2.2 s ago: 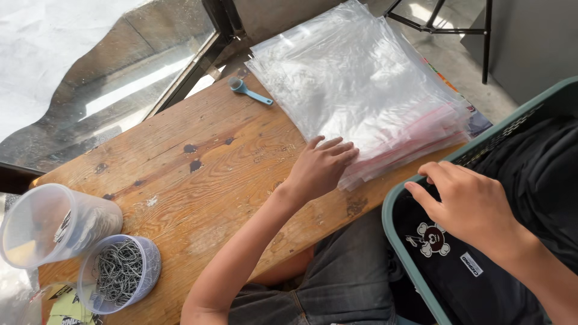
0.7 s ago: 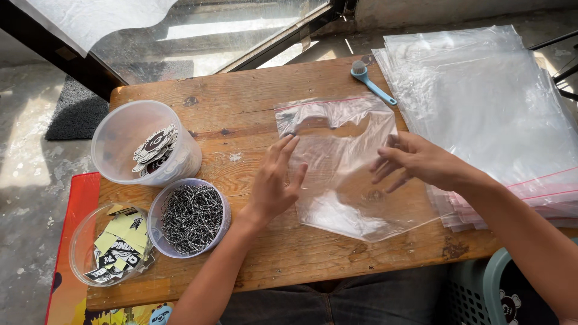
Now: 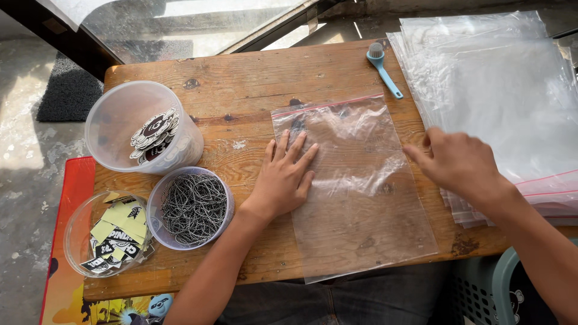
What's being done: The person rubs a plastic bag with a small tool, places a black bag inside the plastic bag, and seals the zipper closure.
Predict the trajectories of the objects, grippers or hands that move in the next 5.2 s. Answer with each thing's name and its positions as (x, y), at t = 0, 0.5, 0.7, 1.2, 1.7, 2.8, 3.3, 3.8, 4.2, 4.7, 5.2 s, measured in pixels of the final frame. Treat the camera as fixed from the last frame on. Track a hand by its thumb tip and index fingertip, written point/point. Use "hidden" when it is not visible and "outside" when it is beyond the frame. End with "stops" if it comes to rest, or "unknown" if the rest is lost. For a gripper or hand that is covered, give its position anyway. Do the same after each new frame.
small light blue brush: (383, 71) (376, 64) (360, 99) (337, 186) (359, 232) (335, 222) (342, 91) (386, 73) (352, 204) (342, 225) (343, 235)
left hand: (314, 179)/(318, 151) (308, 173)/(312, 142) (301, 160)/(302, 134) (301, 166)/(308, 138) (316, 193)/(312, 151) (322, 247)/(295, 192) (319, 242)/(294, 195) (315, 246)/(295, 193) (311, 247)/(296, 194) (310, 249)/(297, 197) (312, 252)/(300, 198)
right hand: (406, 154)/(430, 156) (382, 82)/(397, 67) (373, 117)/(369, 99) (351, 200)/(344, 197) (372, 246)/(362, 239) (348, 230)/(346, 231) (346, 101)/(347, 98) (384, 84)/(386, 78) (366, 215)/(353, 203) (354, 238)/(342, 230) (357, 251)/(348, 245)

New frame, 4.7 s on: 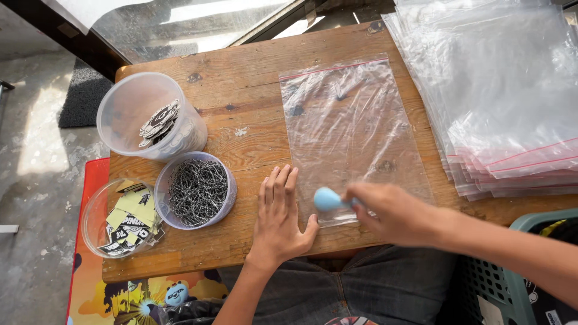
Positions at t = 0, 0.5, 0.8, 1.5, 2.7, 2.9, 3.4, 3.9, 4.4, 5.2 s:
clear plastic zip bag: (350, 140) (350, 140) (350, 140) (350, 140) (350, 140) (350, 140) (347, 143) (361, 109) (361, 169) (351, 138)
small light blue brush: (343, 201) (345, 211) (416, 185) (424, 227) (318, 121) (315, 74) (309, 170) (478, 114) (493, 145) (329, 212)
left hand: (313, 226)/(297, 175) (315, 229)/(300, 176) (320, 226)/(306, 179) (320, 226)/(312, 182) (307, 229)/(308, 180) (310, 225)/(312, 189) (285, 208)/(275, 175) (296, 215)/(276, 176) (322, 225)/(326, 193) (297, 210)/(307, 179)
right hand: (356, 213)/(344, 207) (360, 226)/(351, 221) (420, 207)/(417, 198) (434, 253)/(430, 239) (329, 131)/(321, 123) (323, 84)/(319, 75) (312, 188)/(325, 173) (450, 125)/(453, 134) (485, 164)/(508, 169) (344, 230)/(325, 219)

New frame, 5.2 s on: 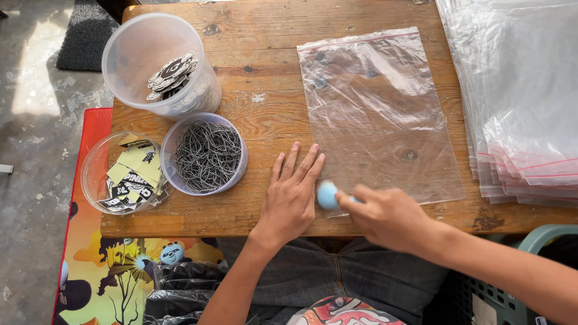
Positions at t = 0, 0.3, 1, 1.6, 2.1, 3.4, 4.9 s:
small light blue brush: (343, 198) (365, 178) (354, 187) (333, 117) (370, 31) (419, 90) (473, 223)
left hand: (310, 191)/(325, 160) (318, 193)/(326, 160) (330, 206)/(310, 150) (331, 207)/(307, 150) (332, 208)/(317, 153) (330, 207)/(322, 158) (329, 207)/(343, 181)
right hand: (356, 218)/(338, 205) (378, 196)/(364, 179) (365, 202)/(353, 191) (343, 129)/(333, 127) (374, 47)/(369, 33) (425, 107)/(417, 103) (477, 243)/(472, 215)

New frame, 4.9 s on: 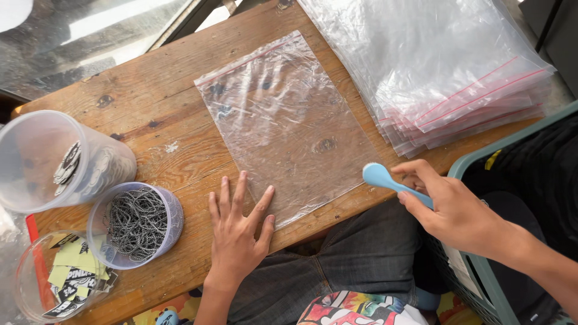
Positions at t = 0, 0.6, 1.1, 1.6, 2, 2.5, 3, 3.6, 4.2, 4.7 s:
clear plastic zip bag: (282, 128) (314, 123) (250, 92) (271, 122) (269, 120) (265, 120) (288, 128) (278, 125) stops
small light blue brush: (396, 186) (290, 28) (287, 24) stops
black pouch with bear tag: (510, 217) (510, 217) (510, 217) (510, 217) (510, 217) (510, 217) (510, 217) (519, 257) (516, 259) (521, 224)
left hand: (272, 223)/(274, 194) (211, 152)/(237, 163) (127, 80)/(149, 67) (300, 216)/(293, 198) (299, 202)/(293, 201) (291, 195)/(289, 190) (289, 224)/(268, 193) (494, 226)/(484, 211) (502, 213)/(509, 193) (512, 180)/(525, 151)
right hand: (405, 203)/(394, 178) (304, 50)/(290, 32) (327, 114)/(320, 111) (338, 134)/(336, 128) (331, 145)/(341, 115) (318, 176)/(321, 173) (359, 193)/(359, 170) (539, 281)/(560, 293) (531, 272)/(536, 281) (552, 265)/(559, 254)

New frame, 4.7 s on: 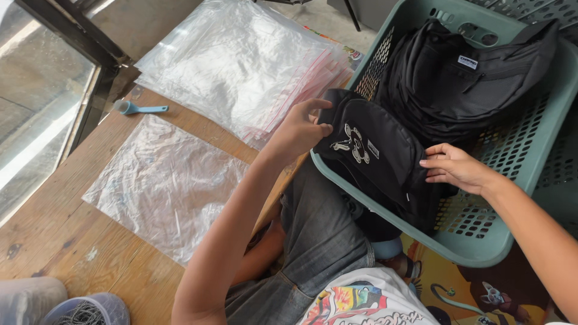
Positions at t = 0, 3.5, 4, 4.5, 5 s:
clear plastic zip bag: (167, 185) (158, 207) (169, 201) (174, 193) (170, 198)
black pouch with bear tag: (377, 155) (271, 234) (250, 220) (203, 213) (153, 235)
left hand: (331, 134)/(333, 110) (213, 232)/(205, 230) (254, 232)/(233, 187) (256, 237)/(220, 193) (241, 234)/(212, 194)

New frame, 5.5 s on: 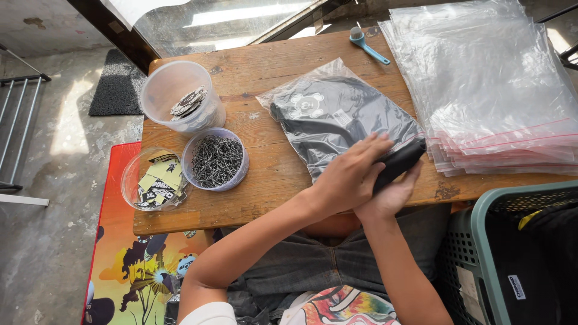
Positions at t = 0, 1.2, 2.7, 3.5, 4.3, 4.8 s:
clear plastic zip bag: (339, 122) (347, 133) (320, 127) (328, 125) stops
black pouch with bear tag: (345, 134) (348, 142) (321, 124) (329, 125) stops
left hand: (382, 171)/(394, 144) (334, 203)/(331, 202) (318, 201)/(305, 190) (302, 210)/(290, 204) (112, 219)/(126, 222) (106, 214)/(119, 216)
right hand: (413, 166)/(391, 145) (353, 195)/(361, 186) (374, 181)/(382, 161) (389, 192)/(385, 183) (180, 183)/(177, 181) (185, 181)/(186, 177)

